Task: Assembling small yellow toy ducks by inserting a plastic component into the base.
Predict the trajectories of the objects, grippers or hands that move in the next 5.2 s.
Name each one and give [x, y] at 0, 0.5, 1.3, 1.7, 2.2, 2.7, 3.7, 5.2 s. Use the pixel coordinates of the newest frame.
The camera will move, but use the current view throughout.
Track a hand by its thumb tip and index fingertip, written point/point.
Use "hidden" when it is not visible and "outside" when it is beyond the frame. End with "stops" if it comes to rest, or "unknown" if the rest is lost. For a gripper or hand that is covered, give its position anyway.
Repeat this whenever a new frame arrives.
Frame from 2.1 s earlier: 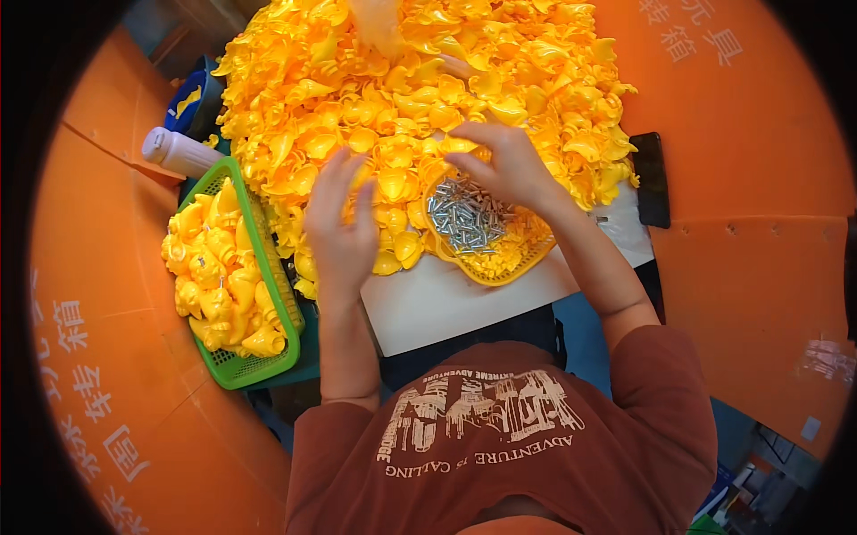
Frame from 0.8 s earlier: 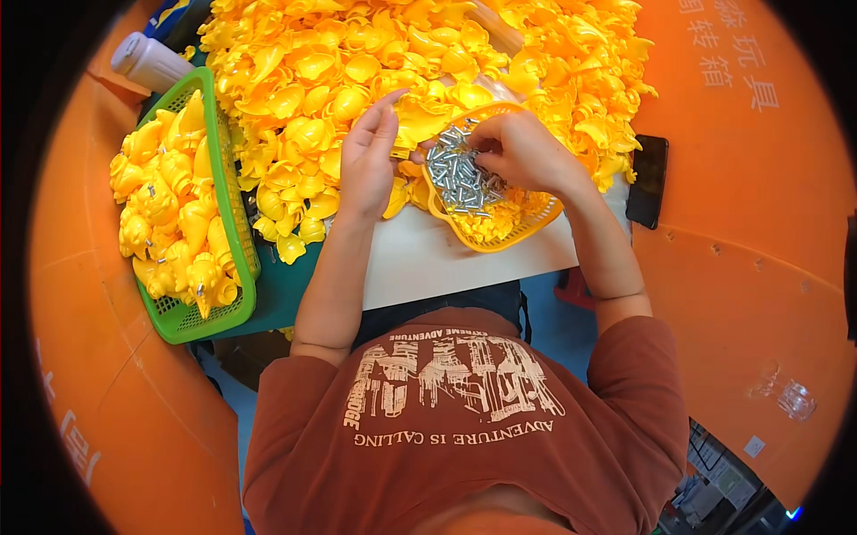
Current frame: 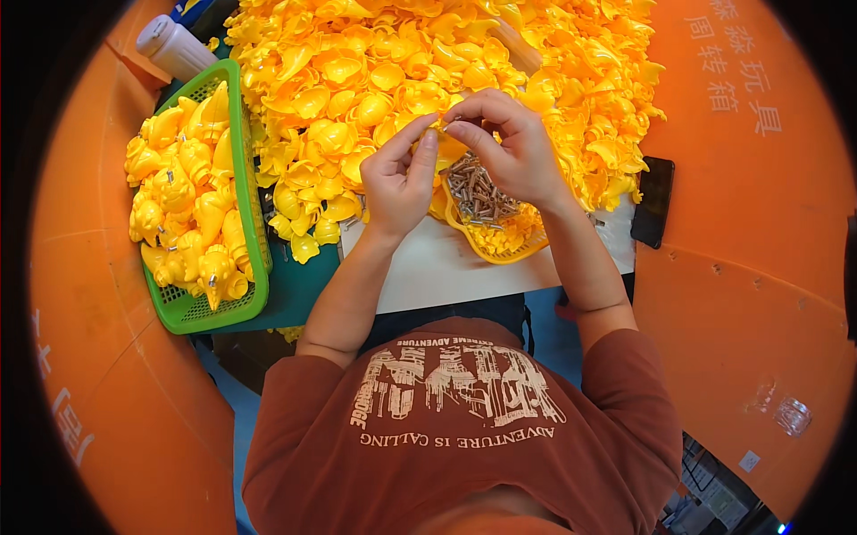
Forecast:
yellow duck shell half: [449, 147] [432, 139] [410, 122] [436, 131] [425, 131] [425, 130] [432, 130] [426, 125]
small metal pin: [443, 126] [417, 110] [390, 99] [419, 104] [409, 104] [403, 105] [413, 106] [400, 105]
left hand: [433, 137]/[434, 118] [405, 123]/[414, 111] [406, 119]/[397, 100] [399, 122]/[417, 104] [392, 121]/[416, 101] [391, 121]/[413, 100] [400, 123]/[423, 100] [404, 125]/[409, 101]
right hand: [458, 128]/[453, 120] [425, 97]/[420, 89] [452, 137]/[432, 123] [466, 134]/[465, 112] [474, 146]/[478, 128] [482, 149]/[486, 144] [446, 146]/[451, 136] [427, 150]/[426, 140]

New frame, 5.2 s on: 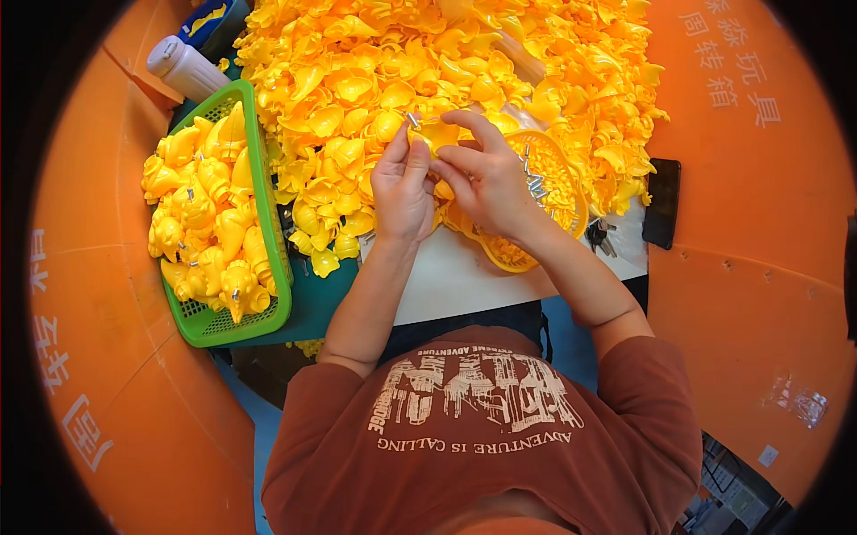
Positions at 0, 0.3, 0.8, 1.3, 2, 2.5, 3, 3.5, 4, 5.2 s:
yellow duck shell half: [439, 139] [422, 133] [396, 128] [437, 137] [470, 160] [469, 156] [471, 154] [474, 167] [420, 138] [436, 152]
small metal pin: [412, 120] [393, 113] [368, 114] [413, 116] [454, 131] [451, 132] [453, 130] [461, 136] [395, 115] hidden
left hand: [417, 139]/[421, 116] [400, 129]/[405, 108] [373, 128]/[383, 113] [413, 134]/[424, 115] [448, 152]/[463, 132] [452, 154]/[456, 132] [456, 155]/[453, 129] [457, 160]/[458, 131] [395, 130]/[410, 113] [408, 134]/[432, 127]
right hand: [441, 163]/[440, 153] [498, 134]/[498, 118] [506, 152]/[510, 144] [545, 157]/[546, 150] [535, 161]/[540, 152] [529, 157]/[525, 145] [501, 143]/[499, 133] [491, 150]/[479, 134] [410, 96]/[402, 89] [385, 111]/[365, 80]

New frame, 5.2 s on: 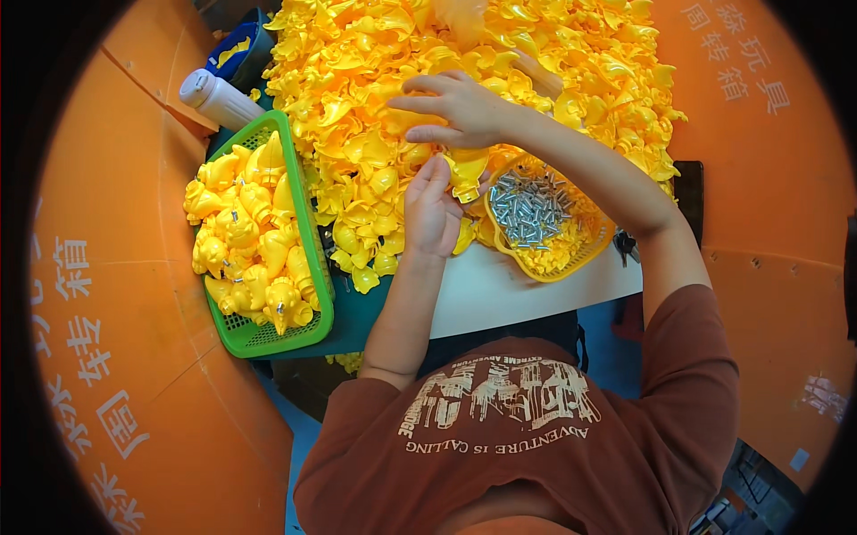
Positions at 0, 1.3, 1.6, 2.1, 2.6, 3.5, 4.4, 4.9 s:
yellow duck shell half: [466, 173] [487, 176] [487, 176] [489, 180] [487, 175] [500, 187] [495, 175] [496, 176]
small metal pin: hidden [472, 149] [476, 148] [478, 150] [476, 149] [485, 169] [478, 149] [480, 151]
yellow duck shell half: hidden [514, 184] [498, 174] [498, 177] [495, 173] [505, 183] [498, 172] [500, 172]
left hand: [438, 157]/[460, 149] [465, 168]/[483, 147] [471, 172]/[483, 146] [472, 175]/[483, 148] [492, 190]/[477, 145] [505, 209]/[493, 155] [482, 187]/[473, 147] [485, 191]/[477, 150]
right hand: [415, 136]/[393, 107] [515, 233]/[545, 200] [500, 222]/[503, 180] [506, 224]/[510, 184] [503, 223]/[509, 178] [525, 163]/[504, 156] [498, 202]/[489, 148] [502, 198]/[488, 145]

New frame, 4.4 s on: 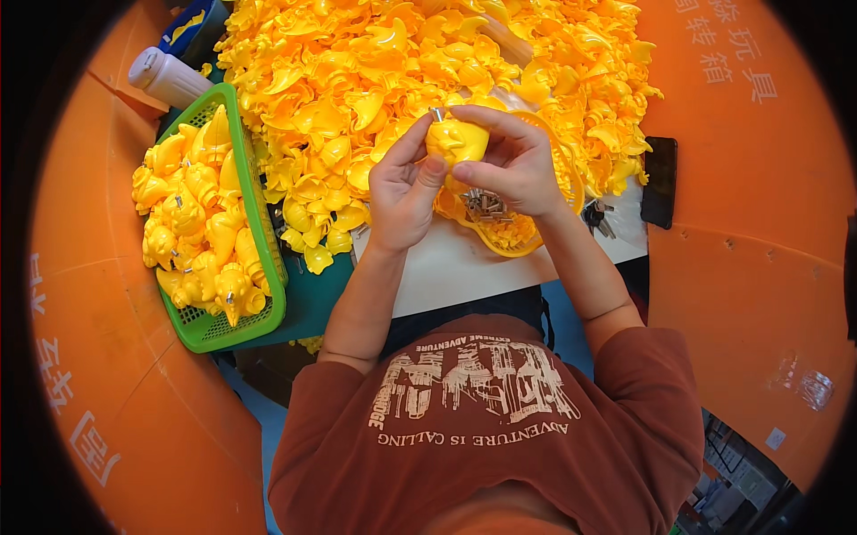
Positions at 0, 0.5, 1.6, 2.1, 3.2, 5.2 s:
yellow duck shell half: [455, 143] [456, 144] [436, 145] [420, 147] [457, 183] [208, 312]
small metal pin: [438, 115] [439, 116] [416, 117] [389, 123] [406, 163] hidden
yellow duck shell half: [459, 139] [460, 140] [439, 139] [423, 141] [460, 177] [208, 309]
left hand: [440, 156]/[431, 113] [444, 160]/[436, 116] [415, 141]/[417, 118] [396, 133]/[400, 130] [438, 206]/[439, 136] [446, 142]/[449, 134]
right hand: [458, 172]/[450, 113] [463, 168]/[449, 111] [444, 166]/[432, 105] [443, 173]/[434, 110] [457, 226]/[506, 174] [498, 137]/[498, 127]

